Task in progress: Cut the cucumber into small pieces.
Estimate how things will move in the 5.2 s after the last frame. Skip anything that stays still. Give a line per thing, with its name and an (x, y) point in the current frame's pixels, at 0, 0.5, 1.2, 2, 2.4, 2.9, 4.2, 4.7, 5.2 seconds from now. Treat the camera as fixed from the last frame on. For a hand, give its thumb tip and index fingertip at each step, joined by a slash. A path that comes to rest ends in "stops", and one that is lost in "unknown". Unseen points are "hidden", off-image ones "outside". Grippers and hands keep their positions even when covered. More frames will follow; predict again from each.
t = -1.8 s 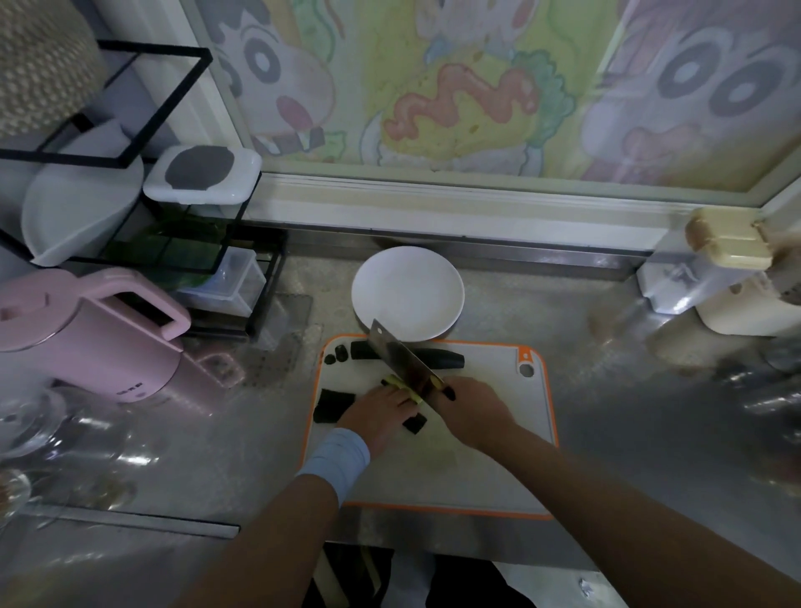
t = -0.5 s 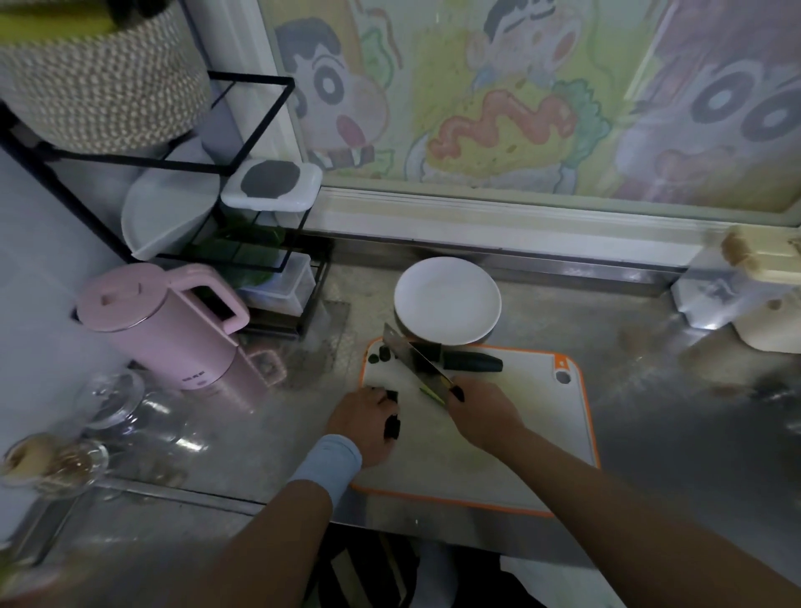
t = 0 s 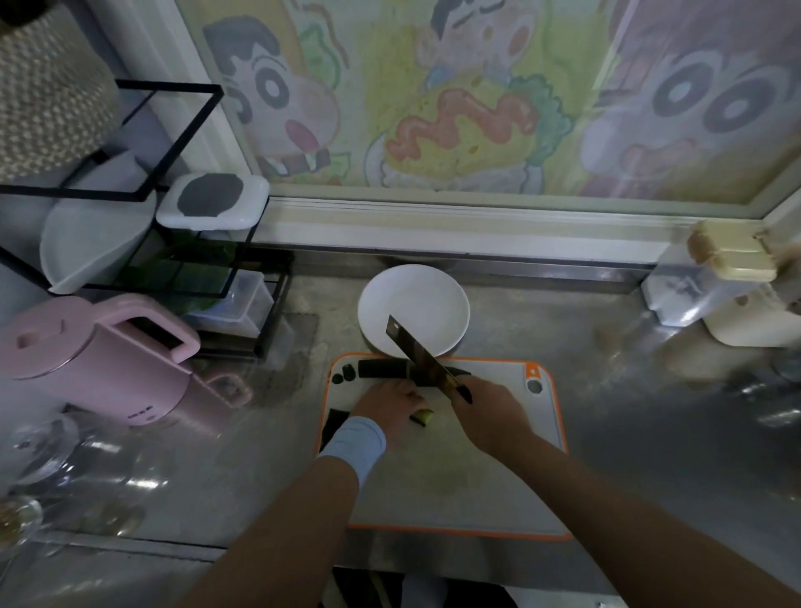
kitchen knife: (423, 356) (391, 363) (420, 347) (436, 410) (439, 422) (430, 420) (426, 417) (424, 420) (419, 416)
short cucumber half: (417, 414) (352, 399) (349, 400) stops
dark green cucumber piece: (383, 369) (383, 369) (388, 364) (440, 452) (436, 441) (438, 443) (433, 437) stops
left hand: (406, 406)/(423, 389) (353, 399)/(350, 389) (378, 371)/(384, 345) (425, 455)/(439, 436) (432, 469)/(445, 451) (436, 459)/(444, 450) (435, 461)/(442, 452) (434, 458)/(440, 453) (437, 451)/(442, 448)
right hand: (456, 391)/(460, 404) (426, 395)/(430, 408) (454, 380)/(454, 395) (472, 440)/(478, 458) (468, 449)/(473, 464) (470, 449)/(466, 454) (469, 451)/(466, 452) (470, 457)/(465, 457) (453, 455)/(457, 457)

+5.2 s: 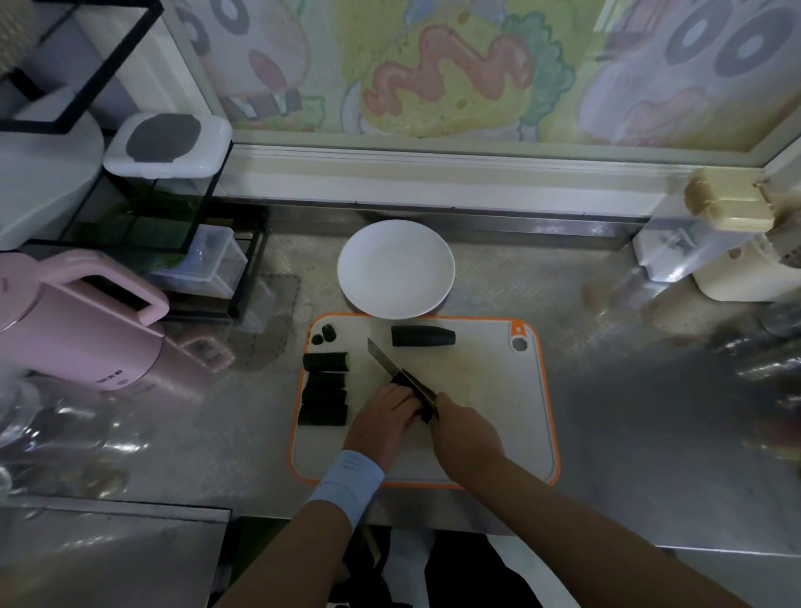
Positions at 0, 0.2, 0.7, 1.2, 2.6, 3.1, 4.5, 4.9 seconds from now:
kitchen knife: (400, 376) (406, 368) (427, 330) (417, 301) (502, 285) (463, 308) (402, 380) (405, 387)
dark green cucumber piece: (411, 397) (416, 393) (421, 390) (363, 347) (360, 339) stops
dark green cucumber half: hidden (431, 386) (431, 386) (431, 386) (491, 336) stops
tapered cucumber piece: (423, 336) (423, 336) (423, 336) (423, 336) (423, 336) (439, 345) (411, 409) (413, 410)
left hand: (418, 410)/(424, 407) (419, 413)/(426, 405) (414, 392)/(425, 370) (363, 352)/(372, 335) (491, 328)/(490, 314) (431, 338)/(448, 320) (405, 418)/(413, 411) (406, 416)/(413, 411)
right hand: (435, 414)/(439, 416) (439, 402)/(447, 410) (457, 366)/(465, 380) (443, 336)/(450, 351) (525, 316)/(532, 329) (488, 338)/(495, 350) (440, 409)/(444, 417) (444, 417)/(447, 426)

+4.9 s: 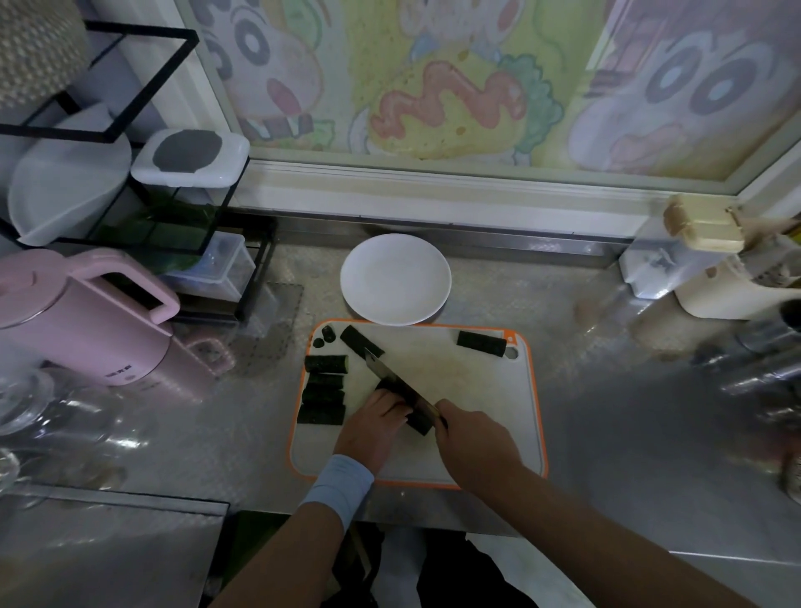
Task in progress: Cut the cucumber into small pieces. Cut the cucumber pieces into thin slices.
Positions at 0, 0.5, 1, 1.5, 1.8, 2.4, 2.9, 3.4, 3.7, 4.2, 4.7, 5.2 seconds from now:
kitchen knife: (400, 385) (401, 387) (397, 385) (401, 392) (394, 391) (419, 356) (449, 319) (428, 300) (417, 316) (422, 339) (435, 377) (440, 381)
tapered cucumber piece: (408, 409) (407, 409) (406, 409) (406, 409) (403, 407) (403, 415) (419, 362) (419, 349) stops
tapered cucumber half: hidden hidden hidden hidden hidden (413, 389) (413, 389) (413, 389) (413, 389) (409, 401) (418, 426) (431, 408)
left hand: (401, 415)/(408, 411) (401, 416)/(406, 412) (400, 422)/(406, 412) (402, 416)/(408, 410) (403, 413)/(408, 411) (386, 398)/(406, 386) (403, 356)/(413, 343) (365, 355)/(383, 333) (358, 367)/(380, 344) (387, 397)/(403, 379) (407, 436)/(413, 411) (428, 426)/(418, 410)
right hand: (437, 414)/(440, 423) (438, 414)/(439, 419) (441, 415)/(437, 415) (444, 426)/(440, 426) (430, 427)/(433, 426) (450, 379)/(458, 405) (477, 348)/(480, 361) (459, 325)/(457, 331) (448, 339)/(452, 351) (454, 371)/(458, 383) (468, 405)/(476, 421) (477, 403)/(466, 397)

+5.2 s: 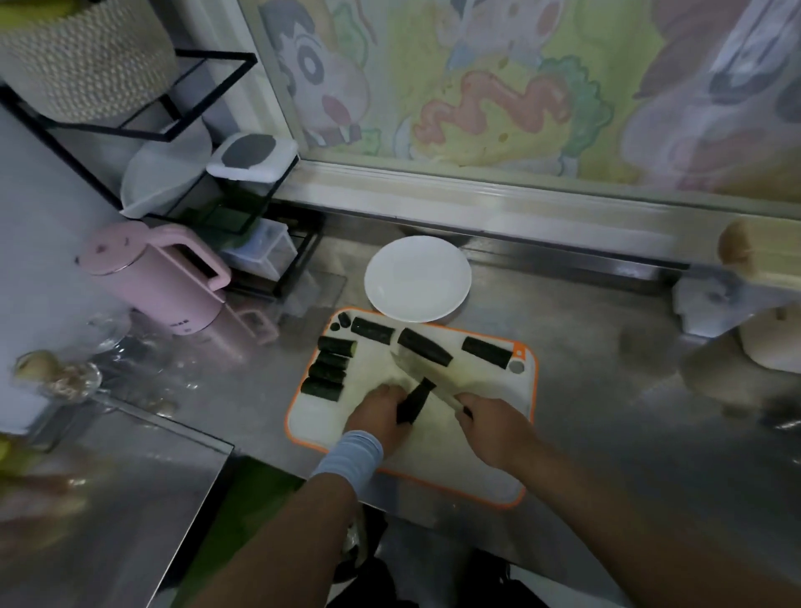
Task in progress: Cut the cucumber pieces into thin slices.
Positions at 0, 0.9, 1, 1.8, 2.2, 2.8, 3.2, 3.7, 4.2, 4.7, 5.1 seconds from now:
kitchen knife: (427, 377) (414, 374) (412, 370) (417, 380) (408, 378) (413, 383) stops
left hand: (409, 419)/(405, 402) (412, 404)/(423, 389) (414, 402)/(422, 394) (414, 409)/(421, 393) (417, 408)/(421, 392) (416, 405)/(420, 395) (416, 410)/(420, 399) (416, 409)/(420, 398) (415, 400)/(420, 397) (416, 410)/(418, 398) (415, 410)/(417, 399)
right hand: (458, 405)/(452, 399) (446, 391)/(441, 388) (442, 388)/(439, 389) (452, 397)/(443, 383) (441, 394)/(436, 382) (444, 397)/(443, 391) (456, 404)/(450, 397) (448, 401)/(445, 396) (443, 402)/(443, 400) (448, 407)/(447, 403) (448, 406)/(446, 399)

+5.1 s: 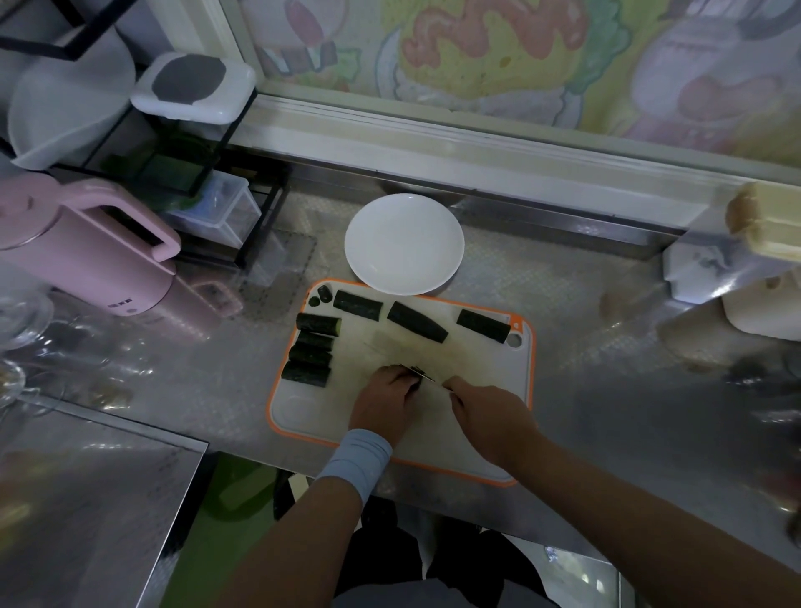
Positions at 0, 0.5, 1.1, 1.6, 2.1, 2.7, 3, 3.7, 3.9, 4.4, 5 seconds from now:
kitchen knife: (417, 370) (408, 361) (408, 362) (413, 372) (409, 369) (403, 361) (409, 372) (405, 363) (399, 366) stops

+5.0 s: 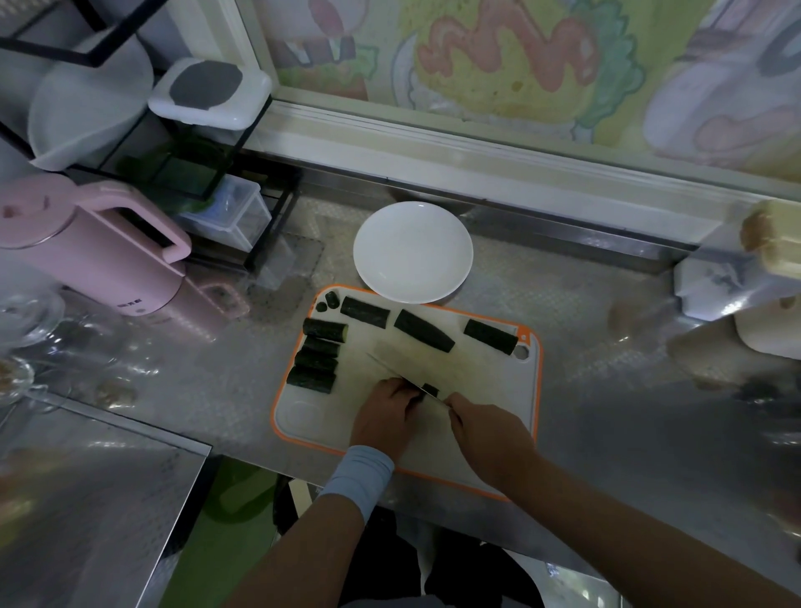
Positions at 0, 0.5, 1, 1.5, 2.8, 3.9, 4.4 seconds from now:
right hand: (451, 407)/(446, 400) (443, 405)/(440, 397) (436, 399)/(432, 385) (441, 404)/(444, 403) (447, 410)/(452, 412) (431, 402)/(430, 383) (441, 410)/(443, 406)

